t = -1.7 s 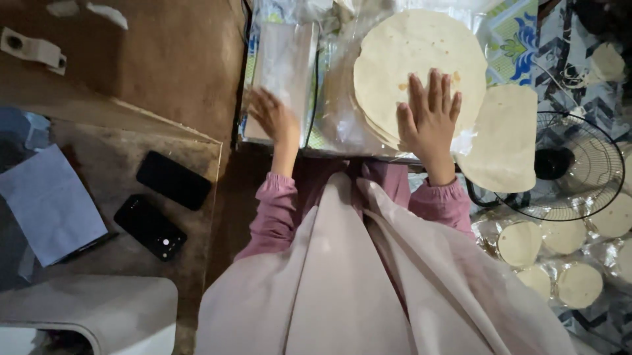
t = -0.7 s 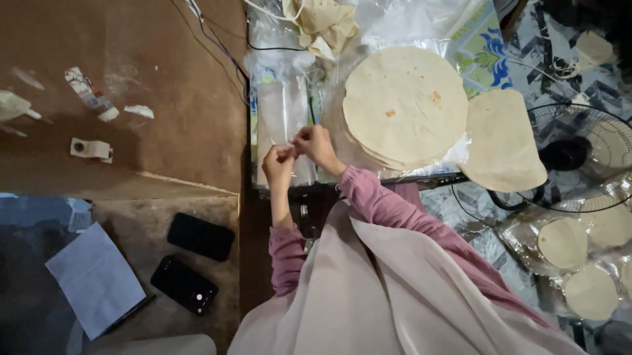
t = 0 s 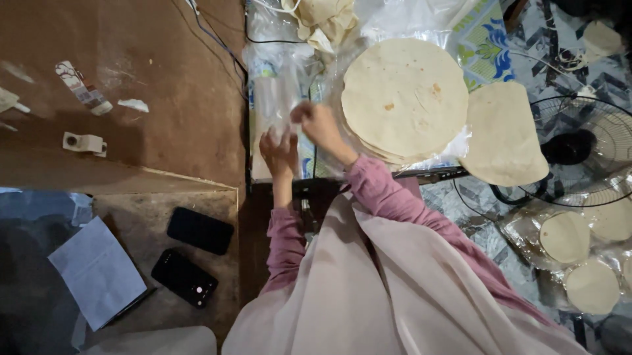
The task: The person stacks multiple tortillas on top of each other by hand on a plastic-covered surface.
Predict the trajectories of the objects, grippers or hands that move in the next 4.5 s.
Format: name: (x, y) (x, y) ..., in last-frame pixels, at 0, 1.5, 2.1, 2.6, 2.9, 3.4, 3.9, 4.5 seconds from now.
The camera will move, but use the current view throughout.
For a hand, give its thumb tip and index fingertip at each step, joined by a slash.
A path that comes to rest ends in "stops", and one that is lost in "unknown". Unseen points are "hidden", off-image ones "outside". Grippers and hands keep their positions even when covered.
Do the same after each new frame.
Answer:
clear plastic sheet: (281, 104) (395, 93) (395, 98) stops
small batch of tortillas: (502, 133) (502, 133) (502, 133) (502, 133) (488, 139) stops
left hand: (297, 137)/(289, 130) (336, 63)/(330, 56) (349, 79)/(344, 58) (397, 106)/(385, 68) (397, 106)/(385, 70) (396, 108)/(385, 73) (395, 110)/(383, 75) (396, 112)/(384, 79)
right hand: (303, 113)/(295, 114) (457, 87)/(466, 81) (466, 87)/(470, 74) (511, 124)/(521, 122) (529, 127)/(530, 137) (524, 156)/(532, 150) (537, 140)/(540, 142) (527, 135)/(532, 138)

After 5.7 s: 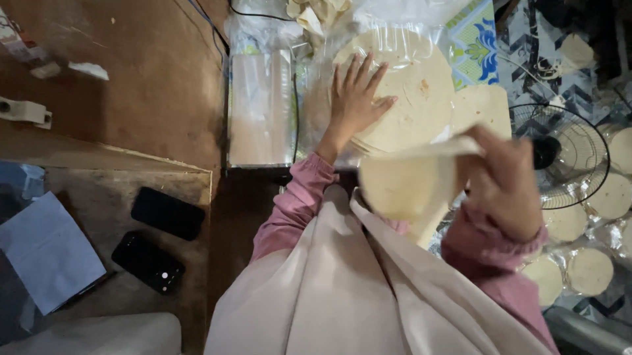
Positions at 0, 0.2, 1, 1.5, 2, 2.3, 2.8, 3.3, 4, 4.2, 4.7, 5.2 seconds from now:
small batch of tortillas: (415, 182) (399, 126) (394, 73) (390, 86) (384, 93) stops
clear plastic sheet: (260, 108) (260, 108) (260, 108) (260, 108) (260, 108) (260, 108) (260, 113) (362, 108) (380, 115) (383, 110) (379, 102) (383, 82)
left hand: (396, 100)/(386, 63) (392, 96)/(386, 61) (344, 55)/(344, 42) (341, 105)/(312, 70) (366, 108)/(357, 77) (263, 123)/(238, 110) (286, 120)/(277, 116) (374, 124)/(371, 97) (364, 95)/(360, 98) (347, 84)/(344, 86) (344, 79)/(322, 48) (335, 43)/(331, 43)
right hand: (472, 155)/(457, 145) (489, 40)/(480, 50) (455, 58)/(446, 63) (424, 107)/(464, 62) (397, 115)/(417, 81) (400, 121)/(416, 86) (396, 121)/(413, 86) (384, 87)/(377, 69) (389, 100)/(425, 54) (435, 82)/(456, 48) (413, 99)/(443, 48) (447, 42)/(461, 28)

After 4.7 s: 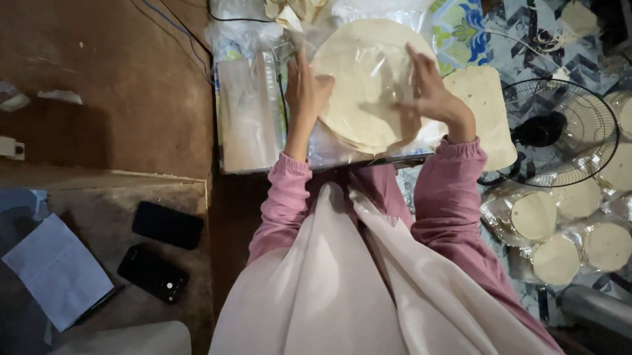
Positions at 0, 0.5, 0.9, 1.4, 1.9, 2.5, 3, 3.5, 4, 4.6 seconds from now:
clear plastic sheet: (367, 94) (372, 72) (374, 76) (372, 80) (366, 83) stops
small batch of tortillas: (482, 113) (482, 113) (482, 113) (482, 113) (457, 116) (461, 118) (461, 126) (456, 126) (463, 131) (486, 133)
left hand: (330, 73)/(305, 42) (319, 36)/(316, 36) (318, 70)/(302, 43) (313, 71)/(314, 56) (338, 91)/(310, 60) (338, 92)/(311, 62) (338, 97)/(309, 64) (338, 98)/(310, 66) (340, 100)/(314, 68) (350, 108)/(331, 81)
right hand: (402, 88)/(429, 33) (435, 26)/(449, 10) (434, 75)/(449, 49) (428, 81)/(426, 66) (500, 110)/(503, 115) (496, 132)/(497, 125) (497, 135)/(500, 142) (503, 133)/(506, 134) (508, 141)/(508, 143) (528, 145)/(530, 148)

